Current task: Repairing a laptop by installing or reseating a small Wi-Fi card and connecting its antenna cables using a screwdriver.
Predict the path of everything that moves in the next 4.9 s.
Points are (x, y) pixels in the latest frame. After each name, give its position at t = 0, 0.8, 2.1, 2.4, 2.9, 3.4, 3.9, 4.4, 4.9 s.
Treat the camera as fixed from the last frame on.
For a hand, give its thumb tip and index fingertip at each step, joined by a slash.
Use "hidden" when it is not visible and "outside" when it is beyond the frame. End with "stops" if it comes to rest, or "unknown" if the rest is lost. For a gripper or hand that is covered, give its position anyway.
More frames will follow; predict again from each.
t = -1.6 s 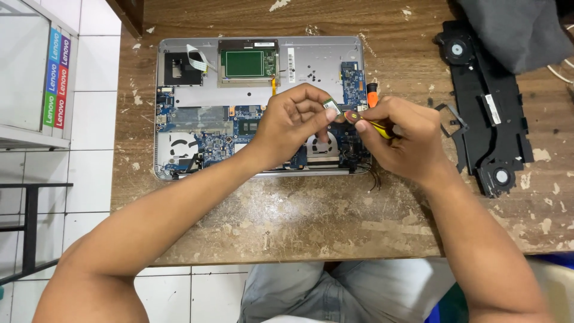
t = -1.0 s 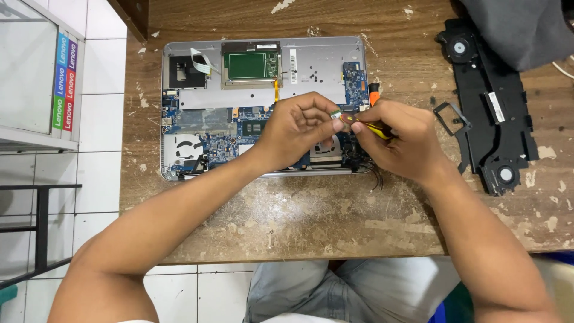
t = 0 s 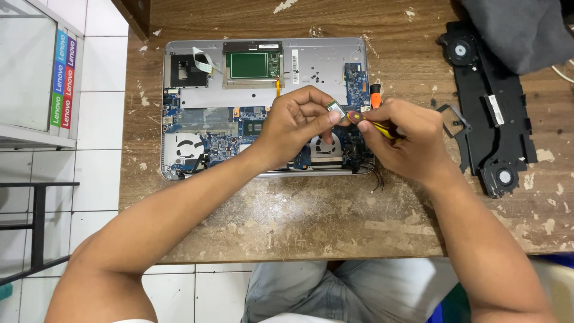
small green Wi-Fi card with white label: (335, 109) (344, 128) (332, 106) (343, 128) (346, 131) (335, 115) (352, 149) (346, 131) (349, 143)
left hand: (337, 116)/(338, 109) (345, 136)/(344, 128) (334, 113)/(333, 107) (345, 135)/(342, 128) (347, 137)/(347, 130) (340, 122)/(345, 117) (354, 152)/(356, 147) (349, 140)/(351, 136) (353, 152)/(355, 145)

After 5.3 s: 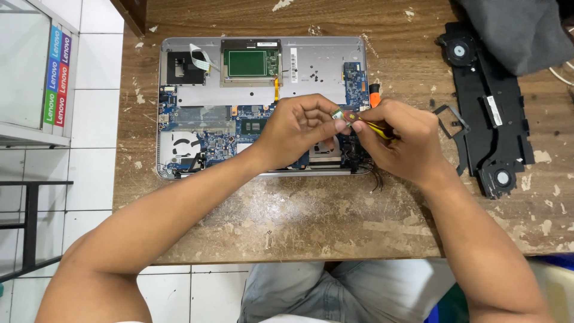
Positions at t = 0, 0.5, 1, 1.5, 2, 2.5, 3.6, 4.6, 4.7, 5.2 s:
small green Wi-Fi card with white label: (338, 117) (349, 140) (344, 130) (335, 117) (334, 111) (334, 119) (337, 113) (334, 110) (333, 110) (334, 115)
left hand: (343, 126)/(346, 120) (353, 149)/(355, 143) (347, 139)/(349, 136) (340, 123)/(345, 118) (338, 119)/(343, 116) (342, 128)/(345, 124) (342, 120)/(347, 112) (339, 120)/(342, 112) (336, 120)/(342, 112) (339, 126)/(344, 118)

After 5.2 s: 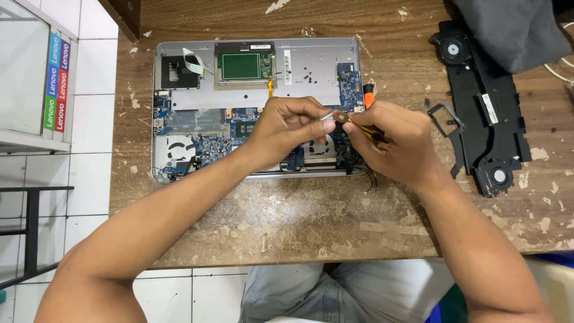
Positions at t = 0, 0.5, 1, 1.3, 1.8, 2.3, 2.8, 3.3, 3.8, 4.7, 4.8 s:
small green Wi-Fi card with white label: (327, 117) (334, 126) (327, 114) (334, 125) (327, 109) (326, 109) (327, 107) (331, 113) (338, 126) (336, 127) (332, 119)
left hand: (332, 127)/(337, 119) (336, 135)/(339, 127) (332, 123)/(336, 117) (336, 134)/(339, 128) (328, 116)/(334, 113) (329, 115)/(334, 110) (327, 114)/(334, 110) (330, 120)/(337, 115) (338, 136)/(342, 129) (338, 134)/(340, 130) (334, 127)/(337, 123)

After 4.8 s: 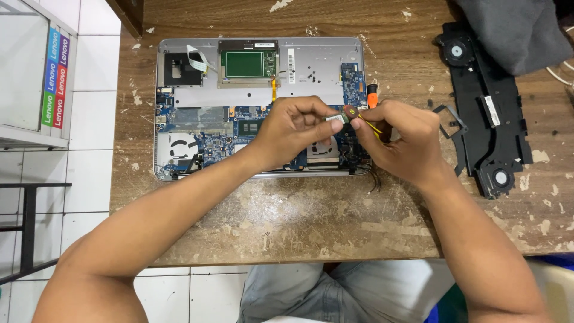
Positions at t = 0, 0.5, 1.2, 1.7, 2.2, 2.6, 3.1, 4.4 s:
small green Wi-Fi card with white label: (337, 118) (341, 131) (338, 119) (342, 133) (334, 119) (341, 126) (344, 138) (343, 137)
left hand: (338, 126)/(341, 123) (346, 140)/(347, 136) (341, 129)/(343, 126) (345, 143)/(347, 137) (338, 128)/(341, 126) (343, 135)/(346, 132) (345, 147)/(345, 142) (346, 144)/(346, 139)

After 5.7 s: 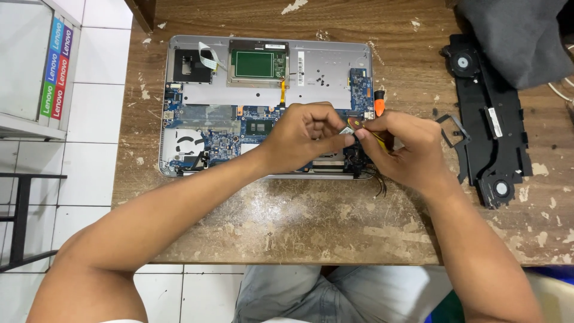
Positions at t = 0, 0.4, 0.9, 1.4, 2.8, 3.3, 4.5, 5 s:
small green Wi-Fi card with white label: (347, 131) (343, 121) (346, 127) (349, 137) (351, 140) (342, 117) (344, 121) (344, 126)
left hand: (350, 141)/(349, 138) (346, 131)/(345, 129) (350, 137)/(350, 132) (354, 148)/(352, 146) (353, 150)/(352, 146) (346, 128)/(347, 124) (346, 132)/(346, 129) (349, 136)/(351, 132)

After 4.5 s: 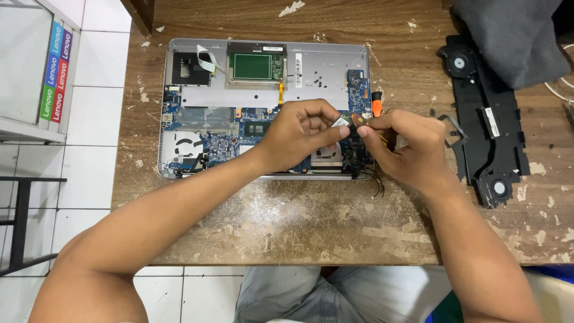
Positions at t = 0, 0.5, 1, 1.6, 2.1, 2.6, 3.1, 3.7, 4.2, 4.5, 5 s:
small green Wi-Fi card with white label: (342, 122) (342, 127) (346, 136) (344, 127) (345, 134) (340, 121) (343, 124) (347, 134) (348, 134) (346, 131) (340, 122)
left hand: (344, 133)/(344, 130) (347, 137)/(349, 133) (352, 147)/(352, 143) (350, 137)/(351, 132) (351, 144)/(351, 137) (346, 133)/(350, 125) (345, 135)/(348, 129) (351, 143)/(353, 138) (349, 140)/(351, 132) (346, 130)/(350, 125) (344, 129)/(330, 112)

